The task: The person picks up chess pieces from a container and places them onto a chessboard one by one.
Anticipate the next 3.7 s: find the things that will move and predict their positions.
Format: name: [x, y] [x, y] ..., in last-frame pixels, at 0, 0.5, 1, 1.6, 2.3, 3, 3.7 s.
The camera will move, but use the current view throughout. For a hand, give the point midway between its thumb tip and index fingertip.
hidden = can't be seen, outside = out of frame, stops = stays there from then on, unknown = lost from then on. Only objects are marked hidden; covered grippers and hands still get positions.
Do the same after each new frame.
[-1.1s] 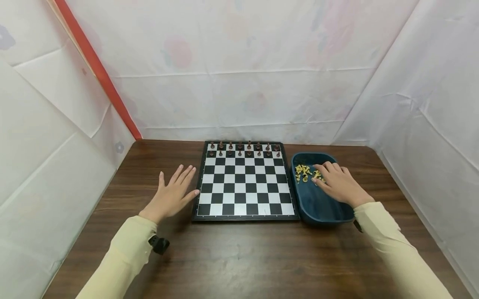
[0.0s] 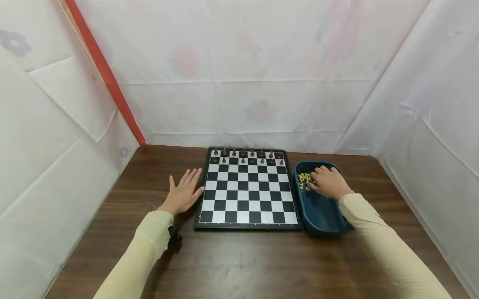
gold chess piece: hidden hidden hidden hidden hidden [307, 183] [291, 188]
right hand: [306, 183] [304, 187] [304, 187] [305, 187] [307, 186] [305, 182] [288, 188]

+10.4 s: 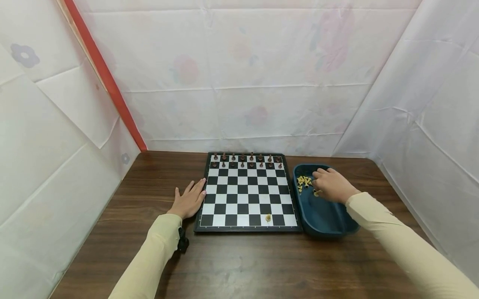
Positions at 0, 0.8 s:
right hand: [312, 194] [301, 192]

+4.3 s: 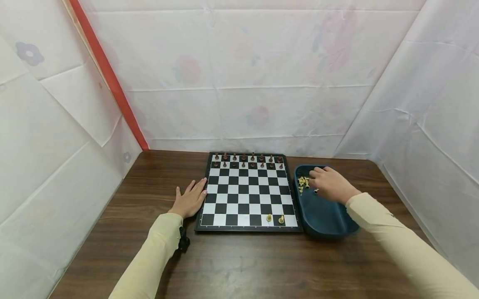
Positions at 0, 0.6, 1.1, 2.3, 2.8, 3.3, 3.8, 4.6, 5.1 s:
gold chess piece: hidden hidden [327, 192] [327, 193] [327, 193] [320, 193] [312, 195] [303, 195] [296, 201]
right hand: [308, 189] [320, 192] [322, 191] [322, 189] [322, 190] [314, 191] [307, 192] [298, 191] [291, 197]

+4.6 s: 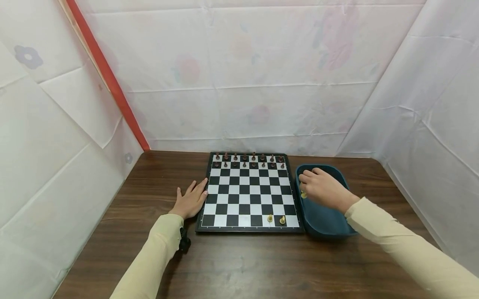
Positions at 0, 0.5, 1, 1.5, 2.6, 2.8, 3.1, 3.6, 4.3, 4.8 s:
gold chess piece: [304, 195] [297, 201] [291, 210] [292, 218] stops
right hand: [299, 191] [292, 197] [286, 208] [285, 216] [287, 217] [288, 214] [290, 209] [298, 195] [311, 189] [318, 186]

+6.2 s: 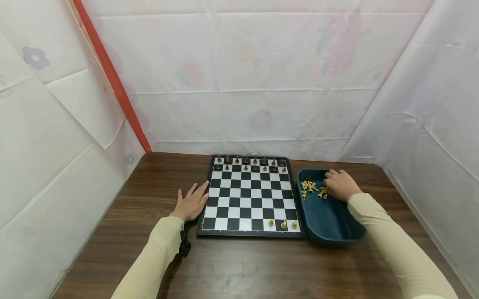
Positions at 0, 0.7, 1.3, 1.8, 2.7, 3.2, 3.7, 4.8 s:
gold chess piece: [326, 190] [327, 190] [332, 189] [327, 190] [312, 189] [303, 192] [294, 195] [278, 201]
right hand: [322, 189] [324, 188] [329, 188] [324, 189] [310, 187] [300, 189] [292, 192] [274, 199]

